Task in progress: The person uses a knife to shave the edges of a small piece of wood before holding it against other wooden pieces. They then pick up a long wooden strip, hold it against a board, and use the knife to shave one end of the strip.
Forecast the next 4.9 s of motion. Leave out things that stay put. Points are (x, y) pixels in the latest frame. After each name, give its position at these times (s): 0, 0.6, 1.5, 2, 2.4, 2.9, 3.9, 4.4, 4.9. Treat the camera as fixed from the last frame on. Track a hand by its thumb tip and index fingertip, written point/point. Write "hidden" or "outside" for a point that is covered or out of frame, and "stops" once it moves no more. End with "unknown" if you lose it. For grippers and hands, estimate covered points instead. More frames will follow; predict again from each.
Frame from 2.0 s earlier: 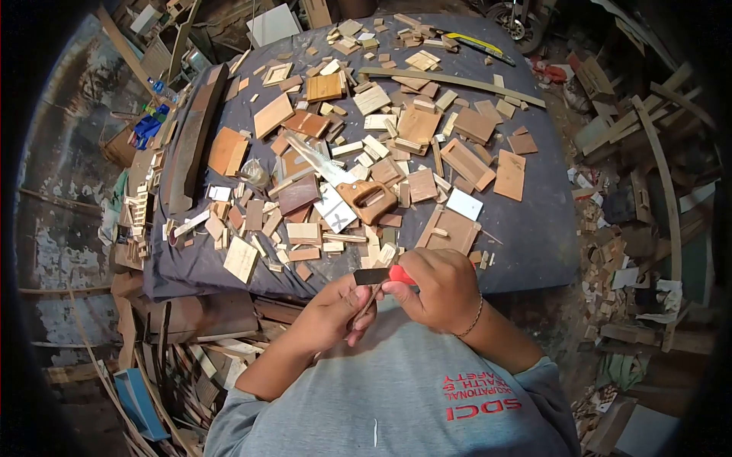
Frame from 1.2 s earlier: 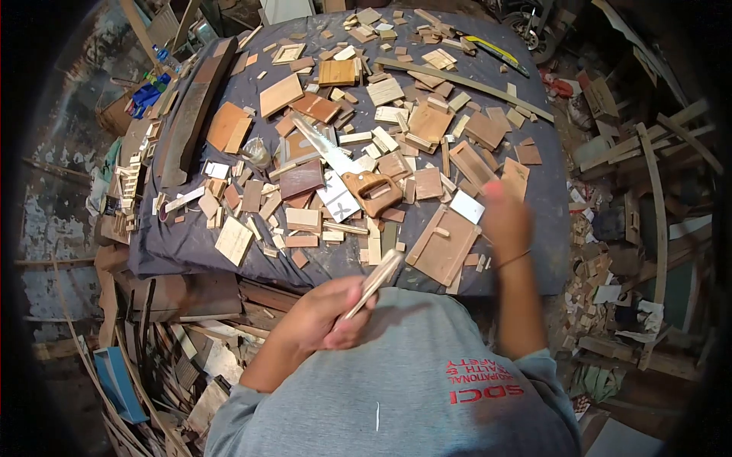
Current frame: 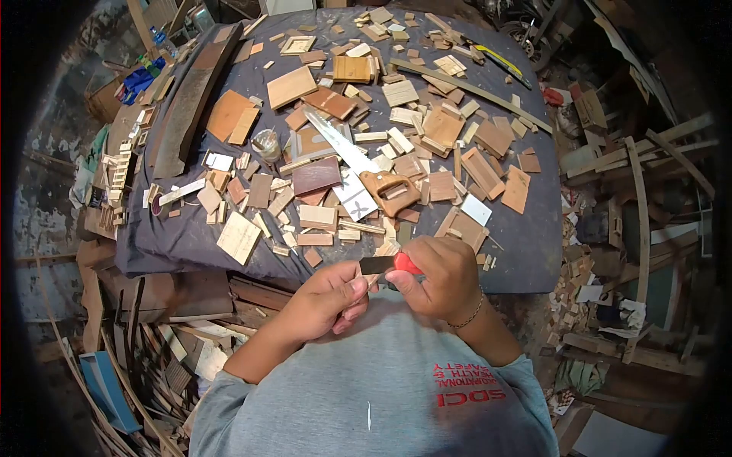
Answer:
red-handled utility knife: (404, 263) (455, 184) (297, 180) (273, 186) (287, 173) (282, 151) (278, 180) (289, 171) (323, 141)
narrow flat wooden strip: (368, 272) (294, 249) (253, 211) (225, 185) (236, 187) (265, 179) (270, 171) stops
left hand: (363, 274)/(374, 293) (288, 252)/(292, 270) (237, 200)/(264, 211) (199, 187)/(235, 172) (235, 197)/(250, 198) (248, 212)/(268, 229) (249, 189)/(248, 213) stops
right hand: (386, 276)/(410, 260) (436, 186)/(448, 195) (276, 193)/(279, 187) (254, 198)/(260, 197) (263, 182)/(274, 170) (262, 150)/(271, 154) (269, 184)/(287, 182) (280, 178)/(296, 175) (308, 144)/(322, 147)

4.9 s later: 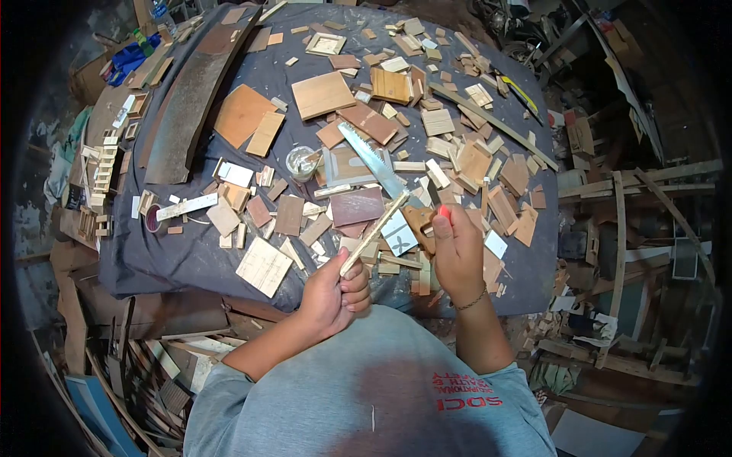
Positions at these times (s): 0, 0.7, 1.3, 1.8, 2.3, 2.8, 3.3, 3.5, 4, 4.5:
red-handled utility knife: (443, 214) (421, 236) (403, 269) (407, 297) (393, 290) (390, 292) (385, 321) (388, 323) (395, 305) (418, 294)
narrow flat wooden strip: (375, 233) (373, 264) (367, 276) (362, 304) (356, 295) (365, 300) (347, 328) (340, 332) (345, 303) (375, 308)
left hand: (345, 246)/(348, 277) (361, 258)/(390, 275) (368, 286)/(372, 293) (356, 315)/(360, 326) (352, 309)/(356, 322) (365, 307)/(375, 309) (342, 343)/(349, 349) (309, 353)/(318, 358) (340, 316)/(347, 320) (368, 323)/(370, 325)
right hand: (431, 217)/(434, 215) (406, 245)/(412, 240) (393, 282)/(412, 271) (396, 314)/(418, 301) (385, 310)/(405, 296) (382, 302)/(400, 295) (375, 338)/(398, 323) (402, 320)/(423, 314) (387, 316)/(401, 307) (409, 305)/(420, 300)

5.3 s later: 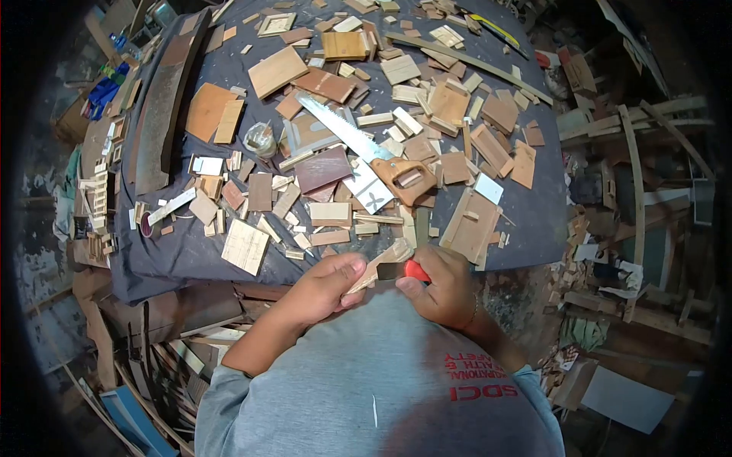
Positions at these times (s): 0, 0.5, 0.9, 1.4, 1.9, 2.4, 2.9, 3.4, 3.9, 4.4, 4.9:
red-handled utility knife: (414, 271) (452, 247) (476, 209) (501, 184) stops
narrow flat wooden strip: (372, 270) (439, 257) (462, 217) (481, 208) (491, 234) (432, 257) (255, 246) (154, 231) (141, 224) (141, 214) (145, 215)
left hand: (362, 258)/(363, 288) (435, 254)/(432, 274) (455, 227)/(459, 234) (469, 229)/(464, 206) (470, 250)/(466, 232) (421, 272)/(409, 253) (244, 262)/(239, 251) (145, 227)/(147, 223) (133, 211)/(134, 207) (132, 203)/(134, 199) (135, 201)/(140, 197)
right hand: (397, 281)/(414, 266) (467, 249)/(473, 239) (490, 203)/(491, 202) (503, 199)/(497, 176) (502, 240)/(498, 220) (449, 261)/(442, 240) (269, 245)/(275, 237) (167, 246)/(170, 237) (147, 235)/(148, 236) (148, 232)/(149, 230) (153, 237)/(155, 230)

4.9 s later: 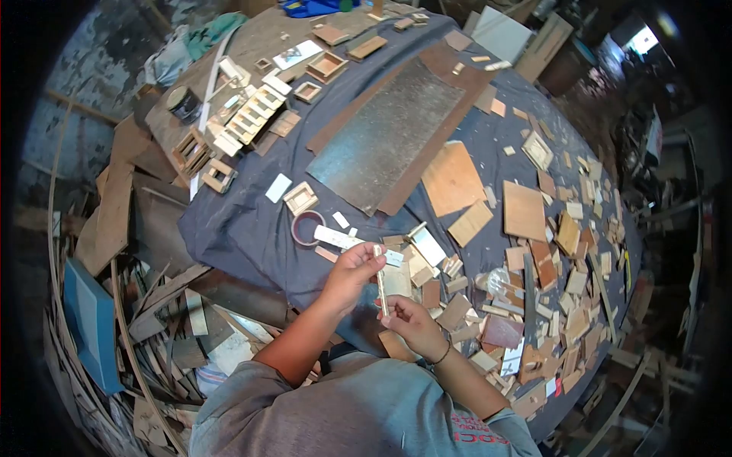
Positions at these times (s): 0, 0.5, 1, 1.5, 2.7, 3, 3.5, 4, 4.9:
narrow flat wooden strip: (381, 282) (414, 311) (421, 327) (422, 365) (438, 382) (442, 366) (452, 356) (431, 359) (451, 389)
left hand: (382, 257)/(385, 252) (403, 311)/(393, 293) (416, 335)/(412, 314) (416, 373)/(409, 360) (429, 388)/(422, 374) (420, 369)/(419, 348) (440, 375)/(445, 359) (432, 366)/(437, 356) (457, 373)/(464, 364)
right hand: (381, 321)/(376, 304) (419, 328)/(413, 317) (429, 342)/(426, 330) (421, 373)/(421, 360) (442, 392)/(447, 380) (460, 384)/(457, 379) (450, 376)/(444, 374) (425, 381)/(432, 376) (448, 395)/(442, 387)

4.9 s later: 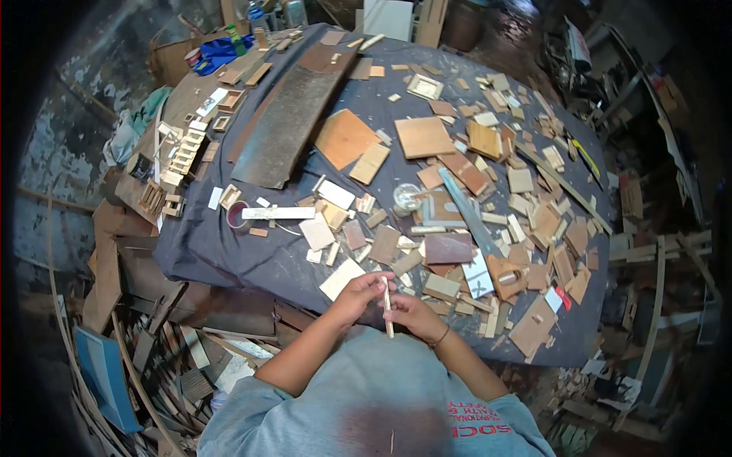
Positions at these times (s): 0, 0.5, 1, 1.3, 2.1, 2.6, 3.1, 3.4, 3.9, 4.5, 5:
narrow flat wooden strip: (388, 307) (473, 323) (514, 327) (514, 315) (523, 300) (521, 310) (521, 310) (527, 314) (516, 321) (502, 321) (499, 328)
maroon rectangular board: (450, 248) (450, 248) (450, 248) (451, 247) (446, 253) (441, 262) stops
left hand: (383, 285)/(392, 276) (471, 301)/(473, 292) (516, 307)/(515, 297) (477, 283)/(477, 263) (463, 277)/(454, 237) (484, 261)/(481, 250) (508, 286)/(508, 285) (502, 291)/(498, 276) (516, 306)/(517, 306) (506, 328)/(505, 325) (485, 308)/(483, 311)
right hand: (385, 314)/(379, 309) (473, 329)/(467, 324) (512, 336)/(508, 332) (515, 321)/(508, 318) (523, 306)/(518, 305) (521, 317)/(516, 314) (522, 318)/(515, 314) (531, 319)/(519, 314) (515, 335)/(511, 331) (503, 343)/(502, 341) (512, 339)/(509, 341)

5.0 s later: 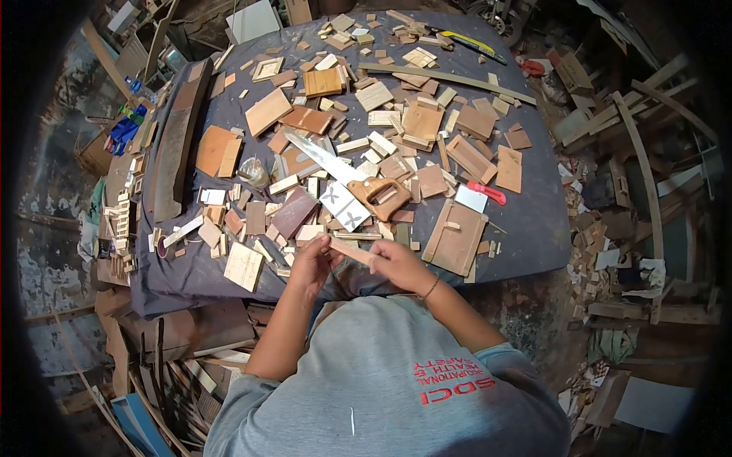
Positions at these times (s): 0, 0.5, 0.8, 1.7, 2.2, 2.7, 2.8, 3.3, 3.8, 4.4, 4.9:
narrow flat wooden strip: (352, 252) (366, 266) (342, 269) (364, 242) (372, 218) (384, 223) (378, 222) (323, 223) (230, 228) (186, 245) (195, 241)
left hand: (325, 236)/(328, 241) (349, 277)/(344, 272) (328, 283)/(324, 279) (364, 264)/(351, 256) (368, 242)/(373, 234) (381, 235)/(383, 231) (375, 236)/(377, 232) (304, 236)/(302, 217) (222, 240)/(227, 218) (193, 251)/(200, 232) (191, 254)/(190, 234)
right hand: (370, 260)/(373, 263) (372, 268)/(381, 266) (347, 275)/(356, 272) (357, 233)/(370, 232) (371, 213)/(373, 204) (388, 223)/(388, 207) (382, 225)/(382, 209) (348, 224)/(354, 206) (252, 237)/(257, 215) (203, 250)/(204, 220) (212, 246)/(211, 227)

